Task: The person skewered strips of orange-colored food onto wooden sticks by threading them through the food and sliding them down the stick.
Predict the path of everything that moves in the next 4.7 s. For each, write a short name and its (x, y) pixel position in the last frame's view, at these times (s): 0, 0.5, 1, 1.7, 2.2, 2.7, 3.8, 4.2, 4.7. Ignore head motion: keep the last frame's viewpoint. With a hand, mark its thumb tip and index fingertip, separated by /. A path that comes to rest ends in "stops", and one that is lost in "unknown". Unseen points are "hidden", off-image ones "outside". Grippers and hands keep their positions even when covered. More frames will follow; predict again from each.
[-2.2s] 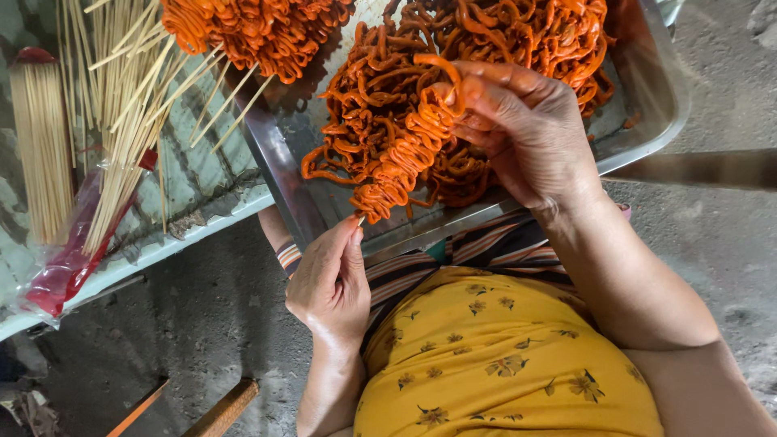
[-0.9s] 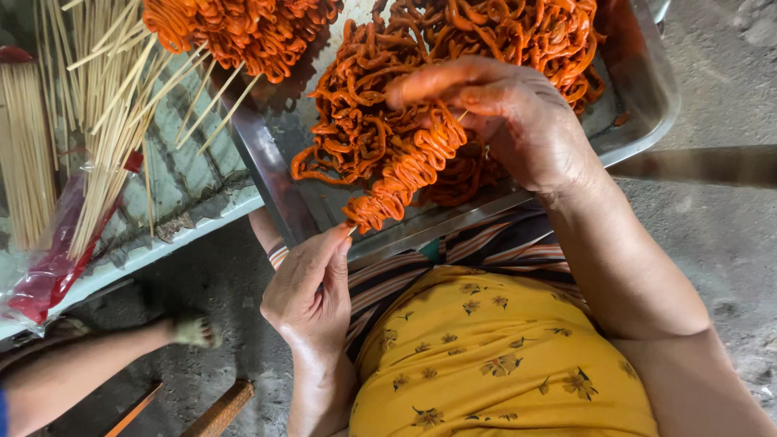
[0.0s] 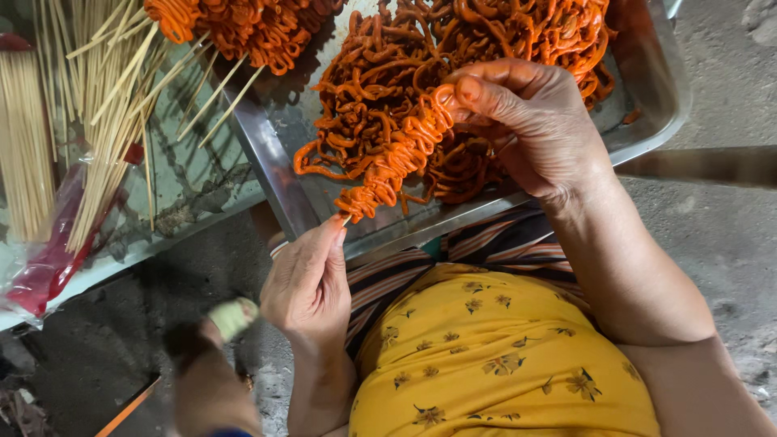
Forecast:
wooden skewer loaded with orange food: (399, 158) (397, 158) (400, 150) (420, 118) (427, 115) (425, 118) (423, 123) (415, 135) (414, 137)
left hand: (341, 228)/(332, 220) (340, 229)/(330, 221) (350, 224)/(340, 212) (364, 202)/(354, 192) (373, 201)/(361, 192) (372, 202)/(362, 196) stops
right hand: (480, 85)/(469, 71) (472, 94)/(468, 74) (467, 93)/(458, 70) (402, 169)/(393, 120) (394, 172)/(388, 138) (422, 132)/(419, 120) (435, 115)/(431, 106) (489, 69)/(454, 50) (454, 79)/(434, 67)

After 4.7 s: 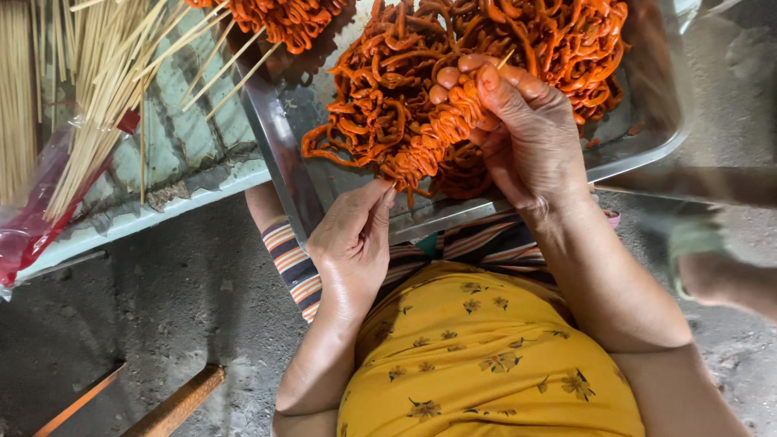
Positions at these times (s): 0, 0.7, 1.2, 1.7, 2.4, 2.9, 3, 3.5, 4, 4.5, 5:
wooden skewer loaded with orange food: (442, 126) (450, 114) (388, 100) (356, 94) (337, 95) (334, 97) (336, 98) (337, 94) (340, 94) (339, 97) (364, 96)
orange food strip: hidden hidden hidden hidden (463, 113) (431, 142) (436, 134) (581, 86) (452, 89) (554, 74) (516, 135)
left hand: (389, 191)/(381, 185) (393, 186)/(382, 177) (349, 188)/(342, 180) (332, 190)/(324, 178) (320, 191)/(311, 177) (316, 197)/(305, 184) (317, 197)/(308, 183) (316, 196)/(307, 182) (319, 192)/(311, 180) (316, 192)/(308, 180) (330, 194)/(321, 181)
right hand: (491, 74)/(470, 61) (441, 148)/(446, 109) (486, 128)/(488, 86) (494, 113)/(494, 94) (473, 122)/(471, 108) (450, 155)/(453, 134) (473, 145)/(475, 126) (693, 64)/(664, 84) (511, 67)/(503, 41) (570, 93)/(560, 70) (537, 139)/(541, 115)

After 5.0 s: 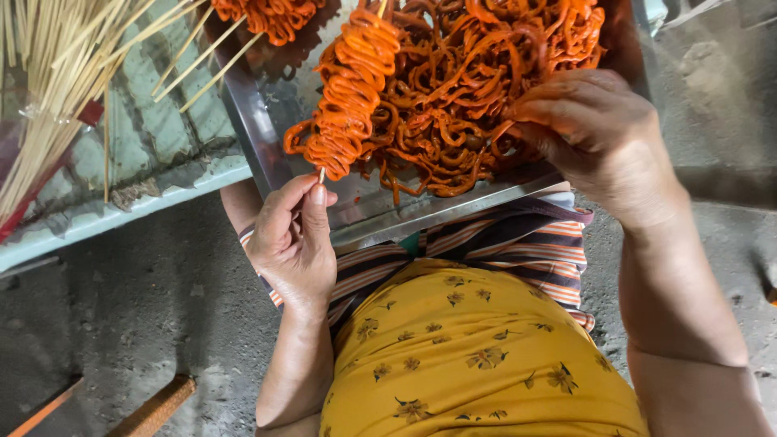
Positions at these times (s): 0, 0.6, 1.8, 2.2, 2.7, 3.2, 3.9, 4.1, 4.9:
wooden skewer loaded with orange food: (352, 92) (394, 117) (420, 141) (426, 148) (426, 148) (430, 139) (428, 132) stops
orange food strip: (501, 129) (478, 89) (494, 81) (483, 95) (481, 102) (496, 86) (488, 71) stops
left hand: (320, 190)/(310, 177) (345, 192)/(337, 182) (362, 195)/(353, 185) (367, 208)/(357, 197) (362, 209)/(352, 201) (360, 210)/(349, 199) (359, 204)/(349, 197) (361, 205)/(350, 198) (355, 200)/(344, 191)
right hand: (521, 133)/(525, 109) (488, 107)/(476, 81) (513, 74)/(498, 72) (505, 99)/(501, 81) (488, 129)/(483, 89) (531, 84)/(534, 68) (513, 83)/(516, 61) (513, 82)/(518, 61) (523, 67)/(512, 65)

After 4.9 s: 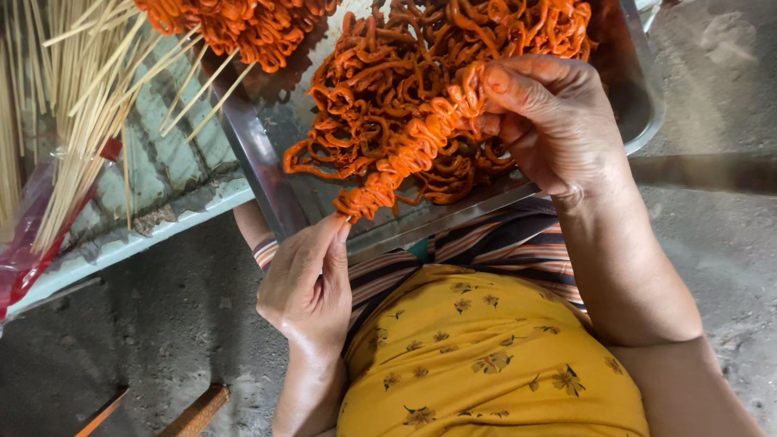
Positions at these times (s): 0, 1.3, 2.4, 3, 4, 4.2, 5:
wooden skewer loaded with orange food: (413, 146) (403, 151) (406, 153) outside hidden hidden hidden
orange food strip: (471, 83) (444, 93) (441, 103) hidden hidden hidden hidden
left hand: (342, 221)/(329, 214) (341, 227)/(328, 223) (347, 230)/(341, 224) (156, 49)/(148, 48) (123, 148)/(119, 145) (102, 124)/(101, 125) (83, 114)/(85, 107)
right hand: (503, 73)/(493, 70) (475, 93)/(462, 71) (475, 111)/(466, 137) (481, 156)/(456, 127) (484, 137)/(476, 122) (486, 131)/(476, 120) (474, 167)/(461, 149)

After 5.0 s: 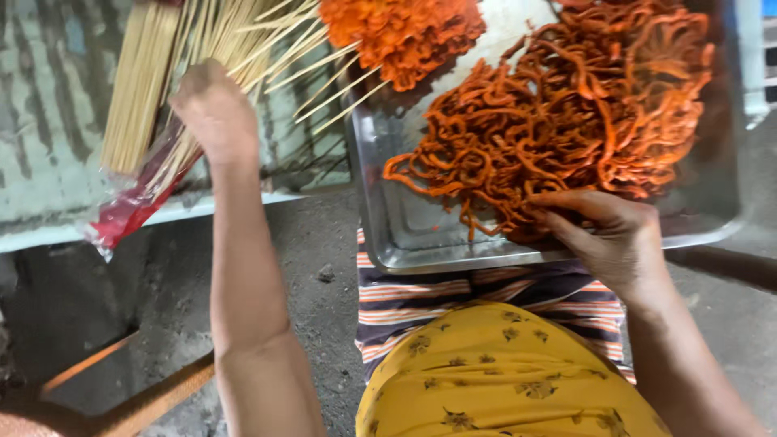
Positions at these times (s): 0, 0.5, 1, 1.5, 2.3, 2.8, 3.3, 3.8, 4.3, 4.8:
bare wooden skewer: (263, 141) (263, 141) (249, 107) (243, 148) (447, 226) (474, 239) (467, 246) (469, 246) (463, 235) (471, 241)
orange food strip: hidden hidden hidden hidden (535, 194) (522, 187) (522, 184) (528, 174) (530, 173) (522, 172)
left hand: (218, 76)/(223, 71) (218, 65)/(209, 37) (247, 123)/(243, 119) (236, 183)/(236, 174) (407, 253)/(407, 234) (427, 262)/(445, 234) (426, 267)/(443, 237) (427, 263)/(439, 235) (418, 257)/(426, 232) (424, 259)/(440, 234)
right hand: (550, 215)/(543, 197) (536, 219)/(532, 197) (538, 216)/(532, 195) (542, 203)/(534, 183) (554, 187)/(542, 171) (550, 188)/(539, 164) (550, 190)/(542, 166) (549, 177)/(548, 156) (553, 181)/(552, 162) (545, 182)/(550, 157)

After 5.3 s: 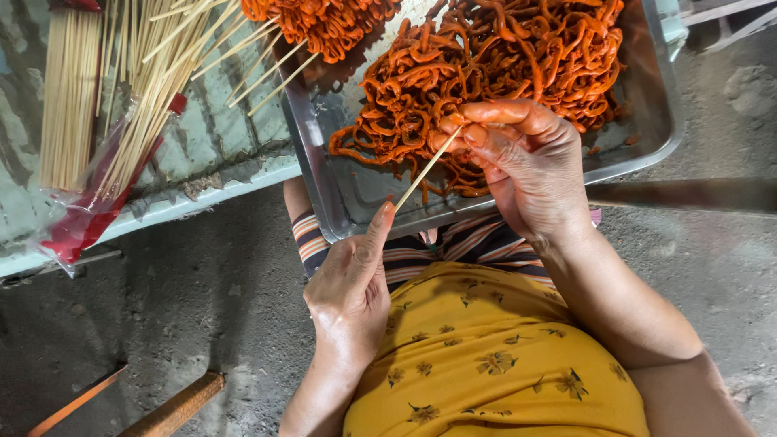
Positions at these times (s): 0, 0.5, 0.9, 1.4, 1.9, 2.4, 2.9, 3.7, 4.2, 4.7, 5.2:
bare wooden skewer: (398, 208) (391, 206) (393, 198) (379, 206) (372, 193) (380, 202) stops
orange food strip: (461, 134) (450, 126) (443, 145) (458, 144) (453, 124) (462, 130) (458, 131) (468, 128) (467, 132) (464, 135) (462, 137)
left hand: (375, 242)/(380, 211) (368, 244)/(375, 208) (376, 220)/(378, 194) (368, 218)/(365, 202) (361, 209)/(357, 194) (373, 213)/(367, 197) (369, 212)/(364, 194) (374, 217)/(375, 196) (380, 214)/(373, 199) (374, 220)/(372, 200) (373, 211)/(369, 195)
right hand: (482, 139)/(479, 111) (466, 140)/(470, 117) (461, 153)/(451, 133) (465, 159)/(459, 129) (501, 118)/(501, 106) (486, 112)/(477, 102) (478, 120)/(472, 109) (494, 100)/(487, 99) (493, 109)/(480, 95) (489, 120)/(476, 112) (481, 124)/(471, 111)

